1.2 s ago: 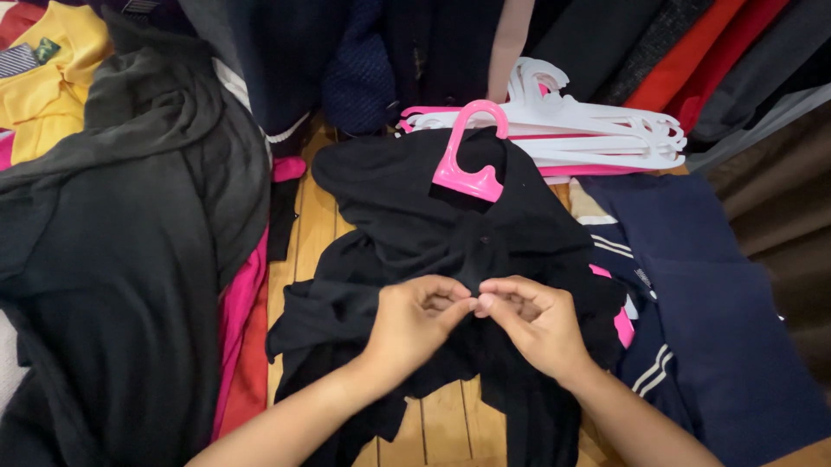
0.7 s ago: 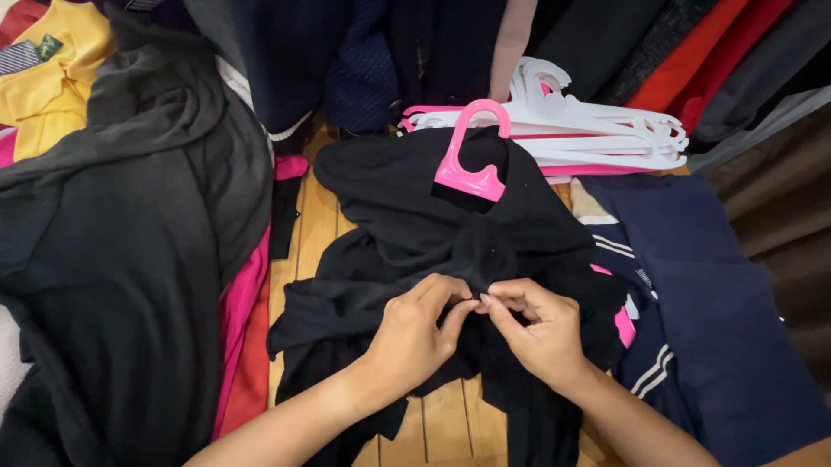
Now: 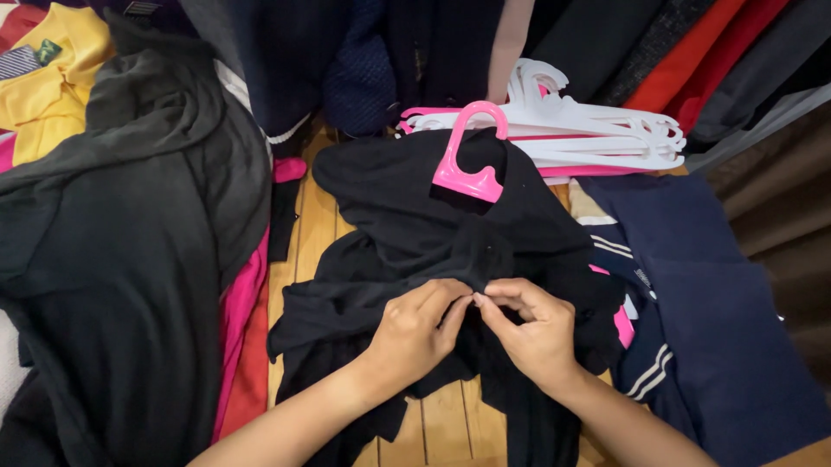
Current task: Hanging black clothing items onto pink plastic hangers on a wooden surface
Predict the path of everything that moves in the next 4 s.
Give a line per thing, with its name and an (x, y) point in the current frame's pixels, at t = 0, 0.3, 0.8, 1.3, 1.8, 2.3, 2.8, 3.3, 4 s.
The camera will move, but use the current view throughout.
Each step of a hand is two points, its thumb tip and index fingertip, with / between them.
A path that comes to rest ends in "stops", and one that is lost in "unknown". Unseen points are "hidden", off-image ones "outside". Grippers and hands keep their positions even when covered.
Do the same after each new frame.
left hand: (468, 297)/(472, 294) (466, 294)/(467, 288) (438, 273)/(436, 269) (458, 291)/(448, 281) (445, 289)/(449, 274) (462, 287)/(460, 283) (464, 283)/(471, 280) (470, 295)/(469, 290) (461, 298)/(462, 257)
right hand: (480, 299)/(484, 289) (479, 298)/(485, 294) (504, 243)/(501, 231) (545, 269)/(539, 259) (539, 275)/(531, 263) (484, 296)/(481, 279) (481, 292)/(481, 279) (476, 294)/(480, 285) (489, 243)/(495, 240)

